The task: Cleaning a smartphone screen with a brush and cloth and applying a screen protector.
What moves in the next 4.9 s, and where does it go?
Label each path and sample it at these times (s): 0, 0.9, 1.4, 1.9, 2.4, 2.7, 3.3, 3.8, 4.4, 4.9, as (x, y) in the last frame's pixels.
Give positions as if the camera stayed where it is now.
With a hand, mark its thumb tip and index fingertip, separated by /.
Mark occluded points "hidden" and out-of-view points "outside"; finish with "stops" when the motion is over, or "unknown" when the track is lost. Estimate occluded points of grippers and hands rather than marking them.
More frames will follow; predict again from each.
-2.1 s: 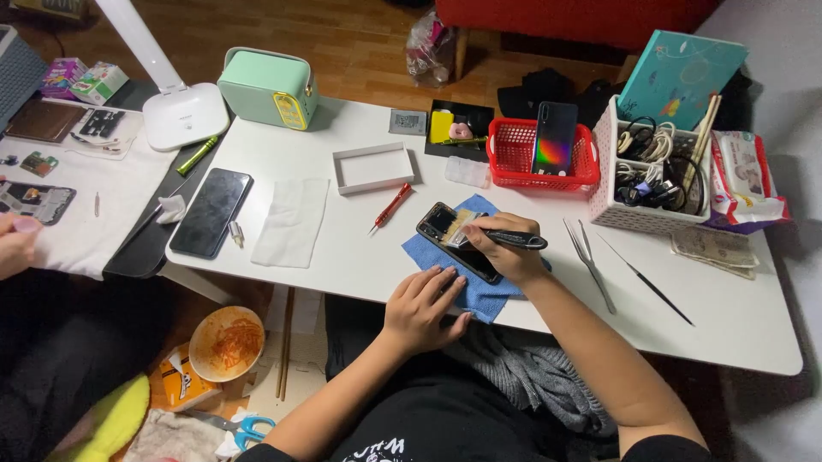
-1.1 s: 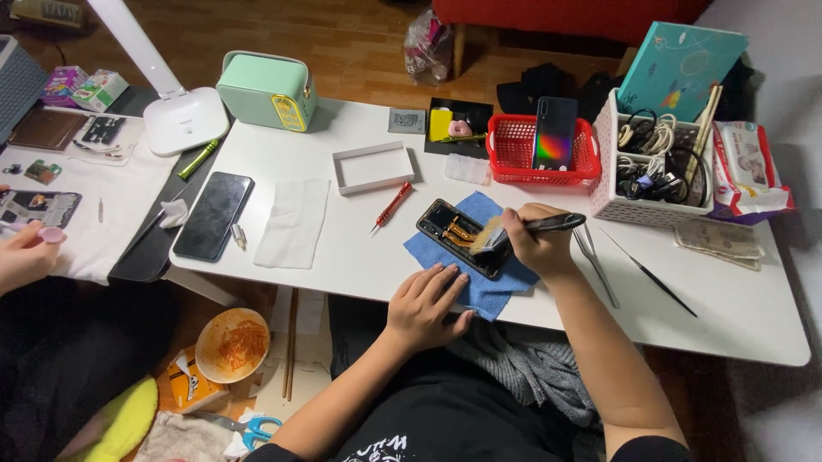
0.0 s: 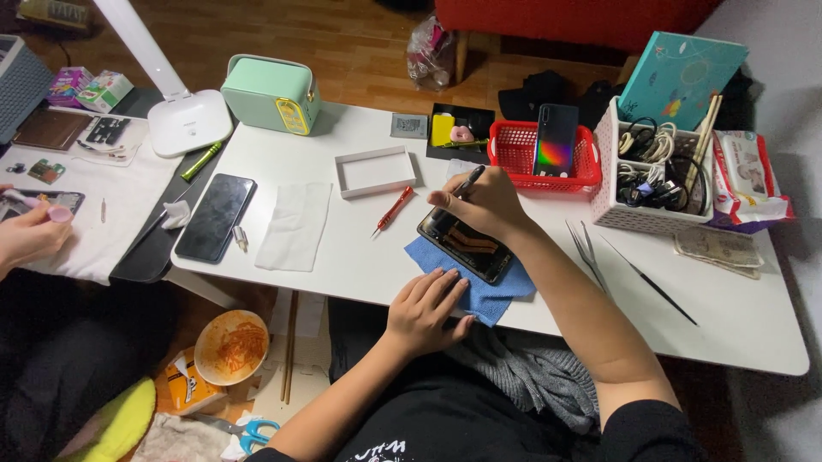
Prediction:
black-handled paintbrush: (456, 196) (471, 210) (502, 242) (542, 265) (507, 235) (460, 207) (437, 195) (445, 185) (436, 190) (450, 196)
right hand: (426, 193)/(445, 206) (443, 200)/(467, 220) (476, 236)/(492, 250) (519, 250)/(533, 274) (478, 224)/(507, 247) (432, 207)/(467, 224) (411, 192)/(444, 213) (417, 179)/(447, 208) (411, 183)/(438, 205) (427, 183)/(450, 209)

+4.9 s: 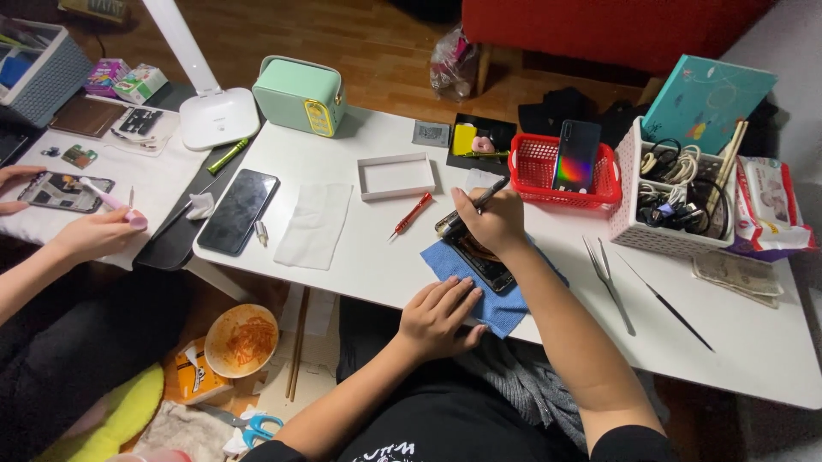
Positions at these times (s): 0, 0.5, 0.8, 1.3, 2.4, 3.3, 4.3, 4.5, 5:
right hand: (450, 192)/(470, 219) (450, 192)/(469, 219) (447, 194)/(468, 220) (448, 195)/(468, 220) (440, 205)/(462, 218) (438, 202)/(460, 217) (439, 209)/(462, 213) (441, 210)/(462, 212) (437, 215)/(461, 206)

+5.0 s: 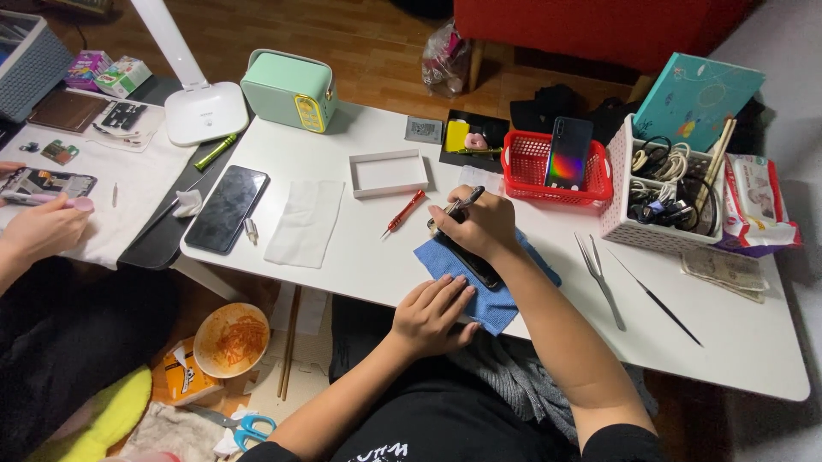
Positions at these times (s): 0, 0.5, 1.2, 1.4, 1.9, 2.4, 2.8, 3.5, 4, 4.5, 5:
black-handled paintbrush: (456, 209) (456, 207) (457, 207) (457, 207) (457, 207) (458, 206) (457, 206) (461, 206) (468, 200) (466, 204) (480, 208)
right hand: (429, 212)/(453, 203) (428, 212)/(454, 206) (431, 207)/(455, 209) (432, 205)/(456, 210) (434, 206)/(456, 210) (434, 204)/(455, 209) (436, 204)/(456, 208) (431, 197)/(457, 216) (444, 194)/(464, 217) (443, 198)/(465, 220) (457, 200)/(481, 221)

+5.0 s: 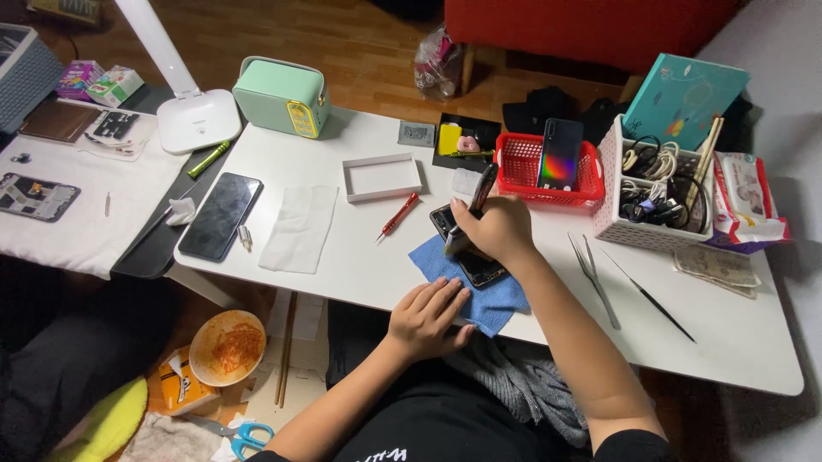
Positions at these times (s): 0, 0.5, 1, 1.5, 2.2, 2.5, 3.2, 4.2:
black-handled paintbrush: (473, 210) (490, 231) (515, 247) (519, 255) (546, 278) (518, 282) (479, 212) (500, 223)
right hand: (450, 203)/(475, 223) (470, 227)/(490, 248) (500, 231)/(516, 257) (501, 239)/(514, 265) (540, 263)/(529, 269) (502, 269)/(503, 266) (455, 209)/(476, 224) (475, 217)/(487, 231)

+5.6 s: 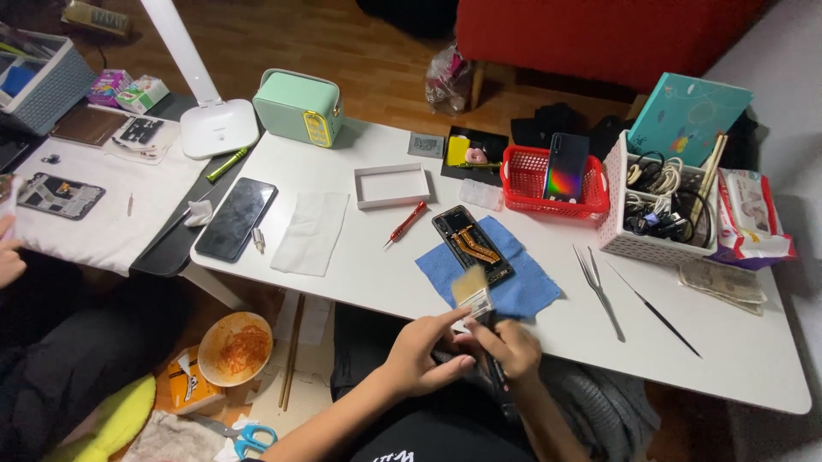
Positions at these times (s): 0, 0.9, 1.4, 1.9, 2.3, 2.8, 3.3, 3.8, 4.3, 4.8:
black-handled paintbrush: (485, 331) (330, 253) stops
white wipe: (310, 234) (284, 276) (467, 280) (479, 250) (479, 251) (488, 257) (484, 255) (484, 252) (478, 249) (477, 251)
left hand: (469, 360)/(469, 311) (281, 277)/(277, 254) (460, 241)/(469, 219) (479, 258)/(483, 222) (474, 255)/(481, 216) (480, 262)/(482, 217) (481, 265)/(480, 218) (478, 266)/(472, 216) (472, 274)/(457, 225) (476, 294)/(458, 242)
right hand: (463, 338)/(466, 323) (349, 347)/(346, 237) (485, 296)/(493, 272) (456, 294)/(483, 255) (454, 288)/(480, 252) (467, 311)/(489, 273) (480, 287)/(482, 281) (479, 290)/(493, 271) (475, 285)/(500, 260) (471, 267)/(509, 244)

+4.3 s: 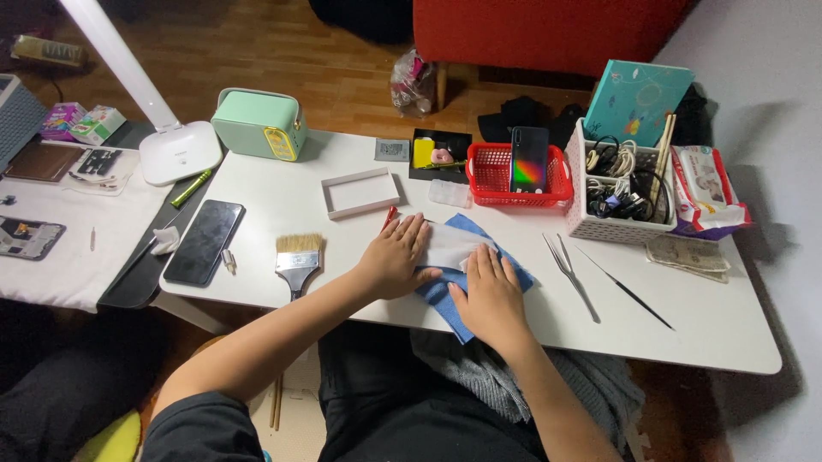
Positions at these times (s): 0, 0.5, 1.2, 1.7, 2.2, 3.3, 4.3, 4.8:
black-handled paintbrush: (297, 271) (297, 271) (297, 271) (297, 271) (320, 285) (450, 206) (510, 251) (340, 278)
white wipe: (448, 248) (448, 250) (462, 260) (307, 256) (264, 248) (262, 258) stops
left hand: (444, 273)/(427, 226) (449, 293)/(428, 243) (427, 272)/(446, 251) (304, 270)/(316, 246) (259, 244)/(260, 225) (409, 271)/(408, 260) (411, 276)/(414, 263) (335, 278)/(342, 272)
right hand: (450, 283)/(472, 256) (445, 266)/(479, 240) (477, 277)/(477, 275) (366, 358)/(357, 336) (319, 309)/(314, 290) (444, 169)/(446, 179) (524, 249)/(511, 236) (383, 380)/(361, 354)

